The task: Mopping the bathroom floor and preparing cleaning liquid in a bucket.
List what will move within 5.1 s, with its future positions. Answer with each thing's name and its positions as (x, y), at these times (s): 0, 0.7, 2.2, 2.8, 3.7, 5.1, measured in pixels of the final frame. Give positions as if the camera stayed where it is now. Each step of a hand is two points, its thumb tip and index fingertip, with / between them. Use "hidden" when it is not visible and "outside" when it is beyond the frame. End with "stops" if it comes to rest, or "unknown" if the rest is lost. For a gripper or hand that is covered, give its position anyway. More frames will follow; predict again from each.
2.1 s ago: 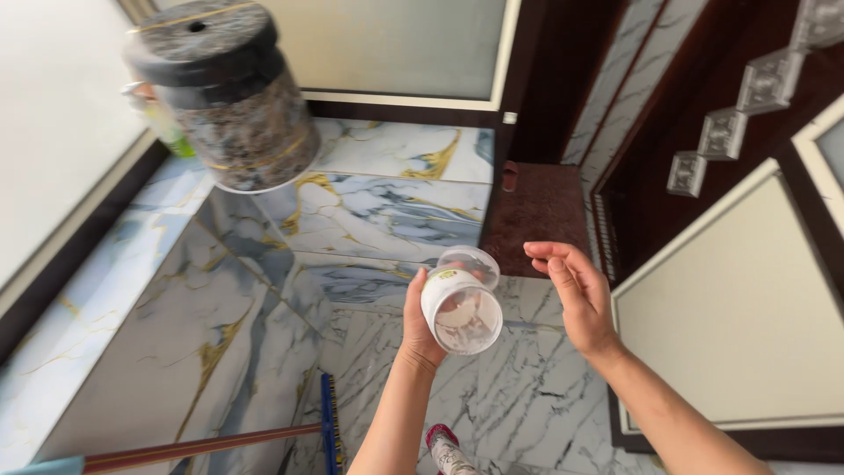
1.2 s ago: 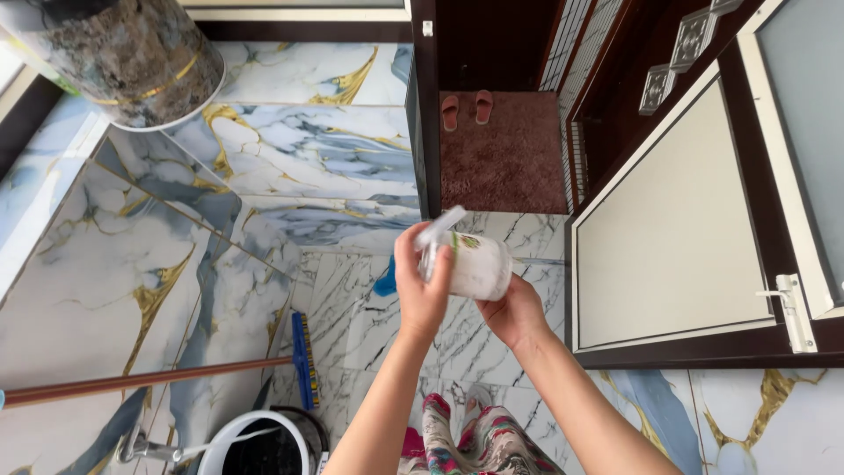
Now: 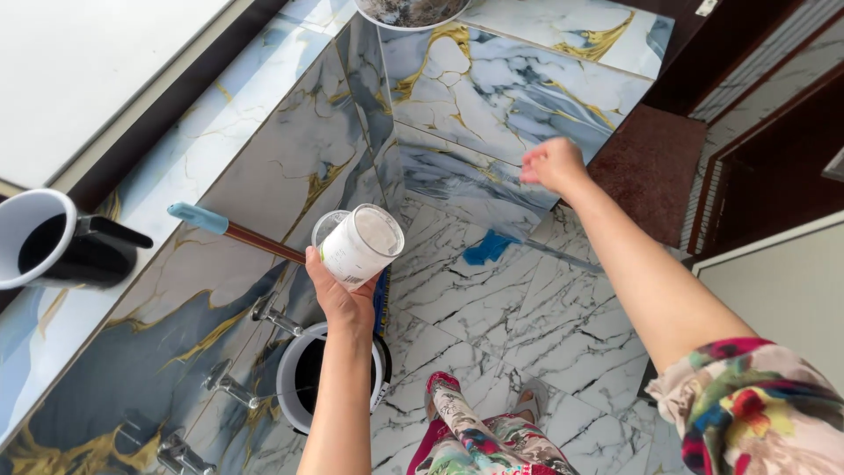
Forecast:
white plastic jar with flip lid: (360, 245) (490, 243) (398, 437) outside outside outside
left hand: (306, 250)/(341, 230) (448, 216)/(473, 217) (373, 418)/(358, 380) outside/(417, 472) (545, 471)/(548, 455) outside
right hand: (535, 168)/(524, 167) (777, 356)/(784, 347) (444, 397)/(425, 387) (462, 471)/(462, 440) outside outside

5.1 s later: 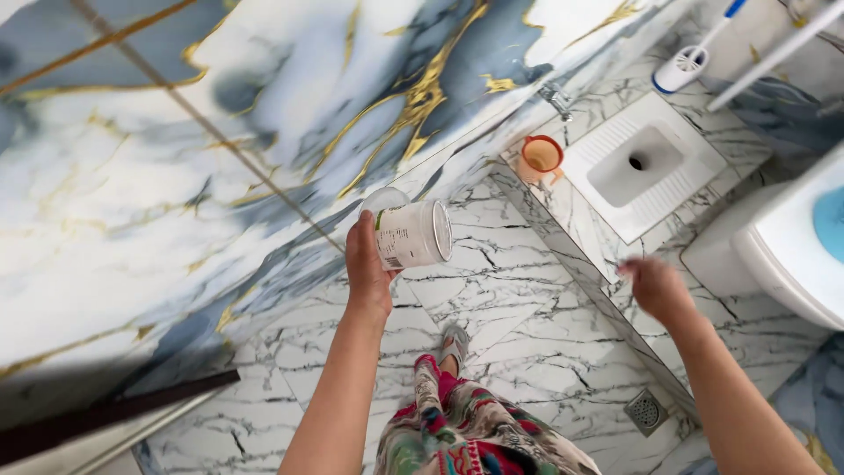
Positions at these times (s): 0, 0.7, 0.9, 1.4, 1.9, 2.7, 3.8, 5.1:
white plastic jar with flip lid: (411, 235) (601, 255) (609, 293) (642, 404) (648, 364) outside outside outside
left hand: (363, 214)/(377, 217) (602, 231)/(592, 190) (617, 289)/(627, 235) (645, 397)/(665, 345) (645, 330)/(635, 295) outside outside outside
right hand: (641, 283)/(622, 278) (612, 271)/(589, 251) (598, 289)/(585, 260) (622, 375)/(612, 343) (645, 462)/(662, 451) outside outside outside

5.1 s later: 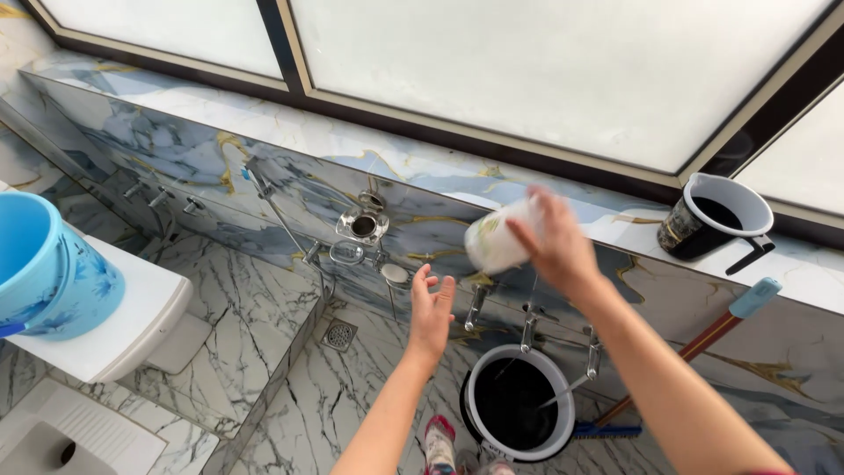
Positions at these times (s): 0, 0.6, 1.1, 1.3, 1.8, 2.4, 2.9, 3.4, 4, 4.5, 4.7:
white plastic jar with flip lid: (506, 237) (584, 185) (518, 164) (518, 164) (518, 164) (518, 164) hidden hidden hidden hidden hidden
floor squeegee brush with brown handle and blue head: (692, 348) (692, 348) (692, 348) (692, 348) (598, 365) (579, 463) (549, 469) (546, 377) (549, 317) (521, 355) (521, 355)
blue cloth: hidden hidden outside outside outside outside outside outside outside outside (656, 430)
left hand: (445, 279)/(424, 265) (468, 422)/(438, 448) (414, 440)/(411, 439) (374, 392)/(365, 391) (357, 417)/(351, 412) (468, 456)/(464, 447) outside (601, 355)/(578, 358) (596, 282)/(579, 266) (574, 431)/(574, 407) (575, 433)/(570, 408)
right hand: (509, 219)/(530, 188) (548, 217)/(570, 182) (576, 281)/(577, 263) (639, 285)/(643, 262) (654, 367)/(661, 364) outside outside outside outside (623, 461)/(628, 449) (617, 457)/(630, 445)

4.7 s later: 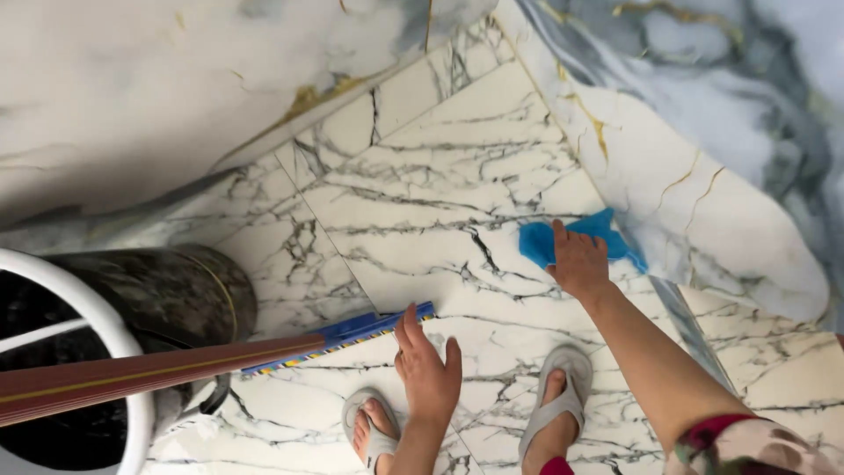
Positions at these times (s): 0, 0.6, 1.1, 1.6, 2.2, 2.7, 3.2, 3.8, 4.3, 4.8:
floor squeegee brush with brown handle and blue head: (145, 373) (145, 373) (145, 373) (145, 373) (145, 373) (145, 373) (145, 373) (145, 373) (145, 373) (255, 375)
blue cloth: (578, 241) (491, 311) (472, 264) (474, 263) (593, 266) (441, 265) (390, 249) (377, 435) stops
left hand: (451, 343)/(410, 307) (481, 333)/(494, 306) (360, 296)/(370, 253) (437, 353)/(433, 292) (396, 261)/(403, 251) (382, 339)/(393, 313) (406, 309)/(388, 294) (394, 311)/(366, 305) outside outside
right hand: (550, 266)/(556, 229) (547, 303)/(540, 311) (608, 238)/(607, 233) (592, 275)/(584, 251) (692, 269)/(656, 262) (573, 315)/(557, 302) (459, 265)/(436, 247) (452, 284)/(435, 276) outside/(473, 473) unknown

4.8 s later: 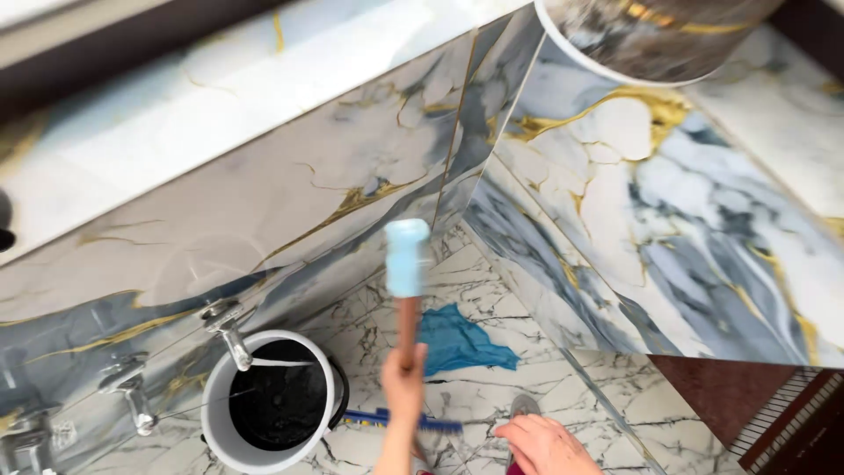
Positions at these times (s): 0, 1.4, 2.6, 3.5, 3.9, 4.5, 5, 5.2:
floor squeegee brush with brown handle and blue head: (406, 346) outside (519, 424) (592, 474) outside outside outside outside
blue cloth: (459, 343) (459, 343) (459, 343) (468, 384) (469, 389) (464, 367) (469, 422) (475, 468)
left hand: (422, 348)/(416, 361) outside outside outside outside outside outside outside
right hand: (517, 450)/(505, 433) outside outside outside outside outside outside outside

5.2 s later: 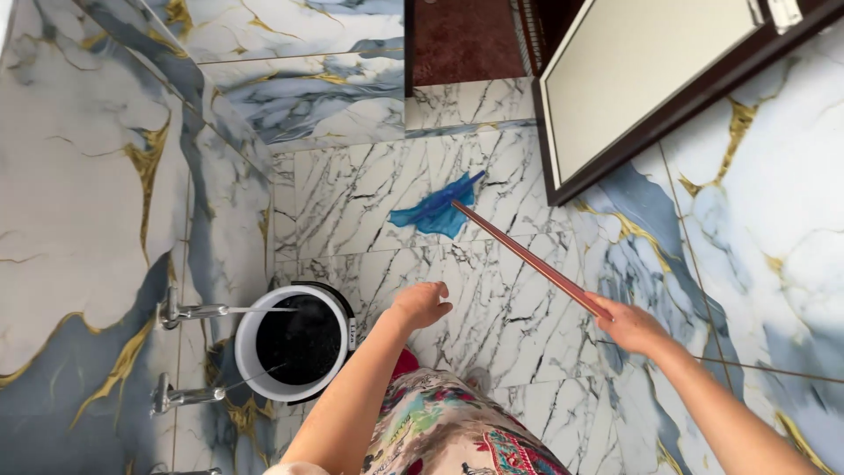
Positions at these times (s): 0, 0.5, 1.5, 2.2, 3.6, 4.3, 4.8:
floor squeegee brush with brown handle and blue head: (530, 259) (525, 299) (474, 186) (458, 162) (530, 215) (527, 208) (557, 216)
blue cloth: (437, 210) (442, 215) (439, 165) (415, 139) (453, 128) (470, 118) (517, 141)
left hand: (449, 307)/(444, 295) (467, 318)/(461, 305) (511, 199)/(509, 192) (495, 165)/(491, 164) (459, 211)/(450, 206) (452, 213)/(444, 211) (462, 244)/(452, 240)
right hand: (596, 322)/(588, 294) (586, 382)/(581, 341) (625, 48)/outside (516, 36)/outside (590, 278)/(591, 253) (575, 271)/(576, 247) (597, 278)/(598, 254)

